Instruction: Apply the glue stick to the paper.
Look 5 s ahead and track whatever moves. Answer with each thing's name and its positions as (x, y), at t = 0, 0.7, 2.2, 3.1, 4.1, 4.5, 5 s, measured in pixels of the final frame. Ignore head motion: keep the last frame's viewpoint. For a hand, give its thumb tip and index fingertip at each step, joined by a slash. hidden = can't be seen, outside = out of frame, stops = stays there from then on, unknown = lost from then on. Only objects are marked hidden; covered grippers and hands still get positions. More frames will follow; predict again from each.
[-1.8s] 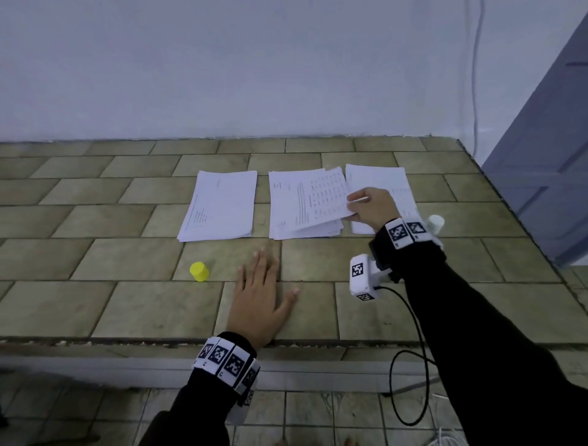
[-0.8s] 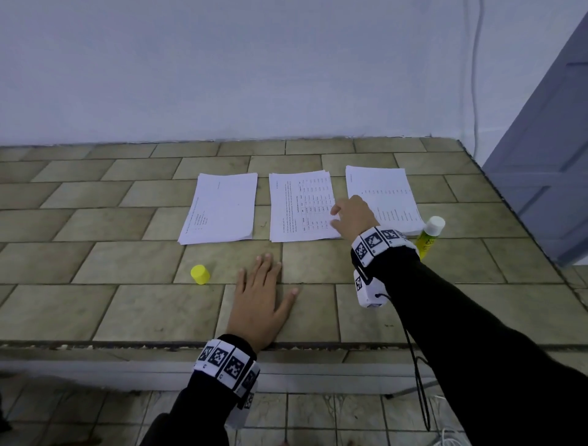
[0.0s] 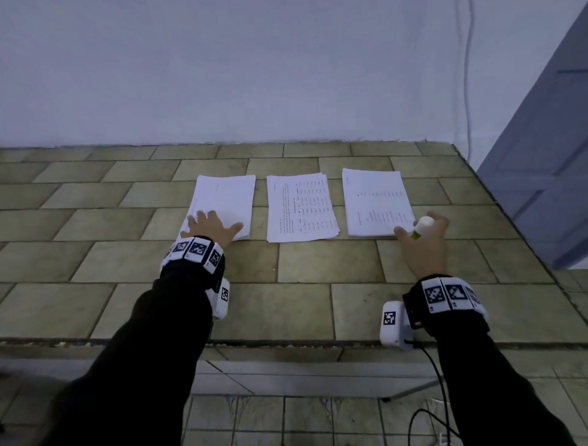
yellow glue stick: (420, 230) (413, 234) (363, 248) (288, 243) (349, 244) (370, 240) (271, 274)
paper sheet with short list: (221, 204) (229, 185) (322, 295) stops
left hand: (239, 222)/(209, 213) (230, 194)/(214, 203) (291, 302)/(273, 265) (291, 304)/(272, 271) (290, 304)/(272, 270) (293, 307)/(272, 270) (296, 306)/(275, 263)
right hand: (399, 226)/(427, 216) (406, 237)/(417, 226) (354, 249)/(359, 234) (281, 255)/(286, 243) (345, 252)/(354, 244) (362, 247)/(371, 229) (265, 288)/(270, 274)

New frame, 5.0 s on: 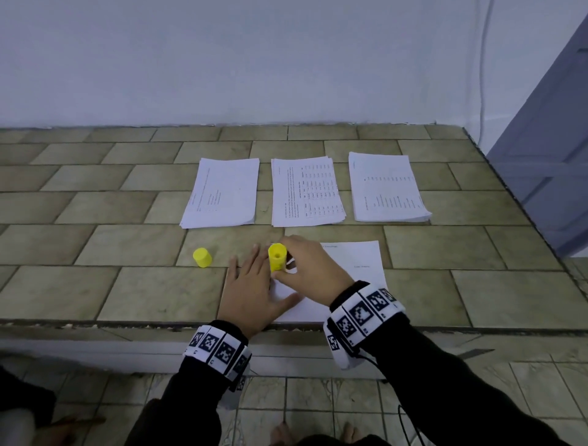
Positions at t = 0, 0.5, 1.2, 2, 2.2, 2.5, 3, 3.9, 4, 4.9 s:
yellow glue stick: (277, 258) (336, 255) (310, 279) (352, 288) (384, 288) (385, 281) (277, 289) (305, 241) (317, 251) (325, 242)
left hand: (302, 291)/(280, 247) (303, 292)/(276, 249) (274, 271)/(277, 249) (272, 271)/(277, 250) (272, 271)/(276, 250) (271, 270)/(273, 246) (279, 283)/(277, 252) (267, 273)/(278, 252) (267, 273)/(278, 252) (296, 288)/(277, 250)
right hand: (271, 273)/(276, 259) (328, 265)/(334, 260) (305, 293)/(312, 286) (345, 300)/(350, 297) (376, 302)/(382, 299) (377, 296)/(377, 285) (275, 303)/(273, 288) (303, 257)/(310, 246) (312, 265)/(318, 255) (323, 256)/(325, 245)

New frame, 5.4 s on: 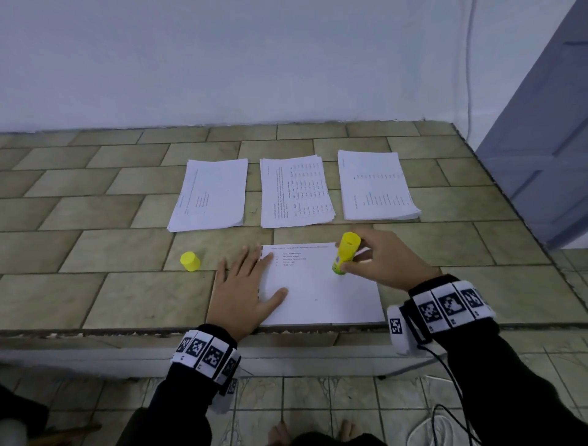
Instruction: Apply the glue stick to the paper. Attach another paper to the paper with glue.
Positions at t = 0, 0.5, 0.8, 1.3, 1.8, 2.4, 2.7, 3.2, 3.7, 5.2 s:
yellow glue stick: (346, 252) (367, 286) (365, 248) (377, 232) (397, 235) (414, 219) stops
paper sheet with two text columns: (376, 185) (376, 185) (376, 185) (376, 185) (376, 185) (376, 185) (376, 185) (372, 181) (335, 177) (316, 273)
left hand: (284, 287)/(272, 253) (289, 291)/(271, 252) (288, 291)/(271, 252) (289, 291)/(271, 252) (289, 289)/(271, 252) (288, 289)/(272, 252) (286, 286)/(268, 246) (276, 278)/(266, 244) (273, 274)/(262, 244) (270, 274)/(277, 264)
right hand: (343, 267)/(345, 259) (360, 298)/(357, 283) (358, 263)/(361, 254) (368, 240)/(372, 217) (391, 244)/(397, 230) (397, 217)/(434, 204) (357, 180)/(360, 167) (358, 211)/(367, 202) (344, 201)/(348, 186) (364, 280)/(359, 270)

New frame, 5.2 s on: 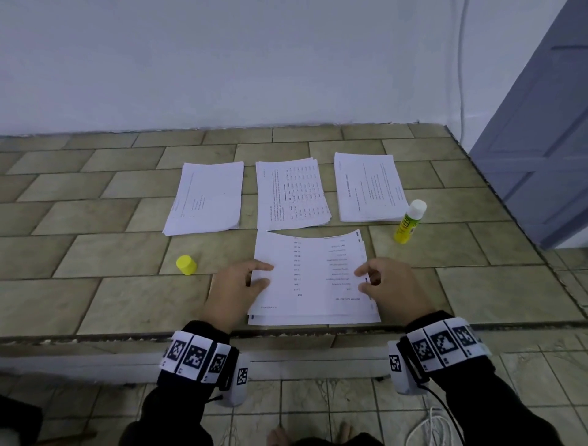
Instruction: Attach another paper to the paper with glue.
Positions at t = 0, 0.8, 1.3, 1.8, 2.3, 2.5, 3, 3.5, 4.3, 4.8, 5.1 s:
left hand: (267, 277)/(274, 267) (270, 289)/(272, 273) (271, 291)/(272, 275) (270, 293)/(270, 277) (269, 295)/(271, 278) (268, 295)/(267, 267) (280, 274)/(270, 250) (278, 275)/(269, 255) (278, 275)/(266, 255) (277, 277)/(266, 259) (279, 275)/(268, 249)
right hand: (361, 282)/(355, 272) (364, 294)/(359, 273) (365, 296)/(359, 274) (364, 295)/(359, 274) (364, 296)/(358, 274) (364, 294)/(358, 271) (324, 282)/(324, 254) (330, 270)/(342, 243) (333, 280)/(346, 245) (280, 293)/(286, 273) (325, 278)/(335, 246)

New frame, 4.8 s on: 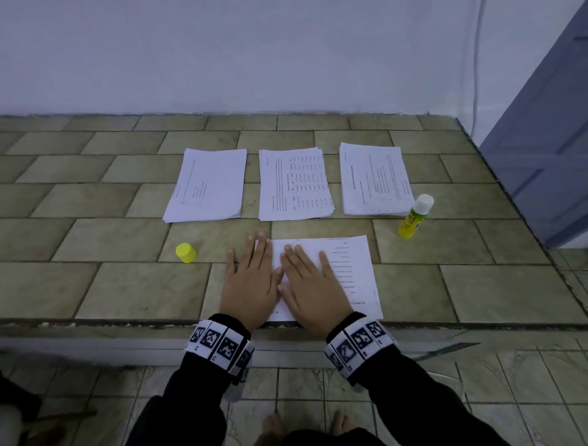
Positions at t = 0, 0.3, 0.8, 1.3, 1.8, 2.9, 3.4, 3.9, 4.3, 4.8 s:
paper sheet with two text columns: (318, 278) (318, 278) (318, 278) (318, 278) (318, 281) (292, 182) stops
left hand: (278, 268)/(267, 250) (280, 267)/(269, 240) (283, 270)/(277, 245) (286, 267)/(270, 239) (294, 272)/(269, 238) (290, 270)/(268, 237) (291, 270)/(269, 237) (270, 228)/(255, 220) (230, 196)/(199, 193) (223, 205)/(206, 207)
right hand: (280, 284)/(286, 264) (326, 271)/(338, 239) (306, 276)/(316, 250) (355, 252)/(358, 233) (358, 246)/(351, 238) (328, 204)/(324, 198) (324, 201)/(322, 198) (383, 190)/(410, 157) (397, 212)/(420, 201) (398, 214)/(408, 205)

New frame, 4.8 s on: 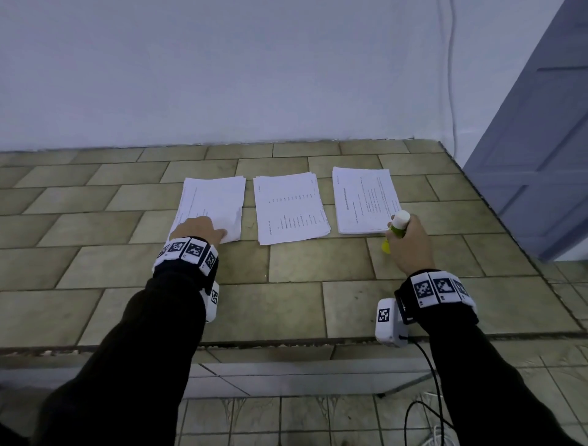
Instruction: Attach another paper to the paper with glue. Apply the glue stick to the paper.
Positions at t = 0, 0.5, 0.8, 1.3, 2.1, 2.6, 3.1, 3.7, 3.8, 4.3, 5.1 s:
yellow glue stick: (396, 230) (396, 230) (395, 233) (381, 250) (292, 243) (270, 245) (350, 246) (284, 264) (273, 270) (317, 271) (278, 305)
paper sheet with heading and short list: (212, 206) (286, 189) (328, 277) (319, 292) stops
left hand: (223, 229)/(206, 231) (266, 225)/(258, 211) (284, 301)/(294, 277) (272, 306)/(279, 271) (281, 293)/(263, 261) (282, 294)/(261, 260) (281, 294)/(261, 259) (288, 300)/(261, 259) (287, 299)/(262, 259) (287, 300)/(260, 259) (263, 289)/(263, 264)
right hand: (390, 232)/(399, 222) (388, 232)/(397, 221) (389, 238)/(396, 224) (376, 254)/(382, 231) (287, 253)/(294, 246) (268, 253)/(274, 244) (346, 253)/(354, 252) (276, 275)/(280, 265) (267, 281)/(270, 266) (311, 281)/(317, 275) (273, 317)/(279, 309)

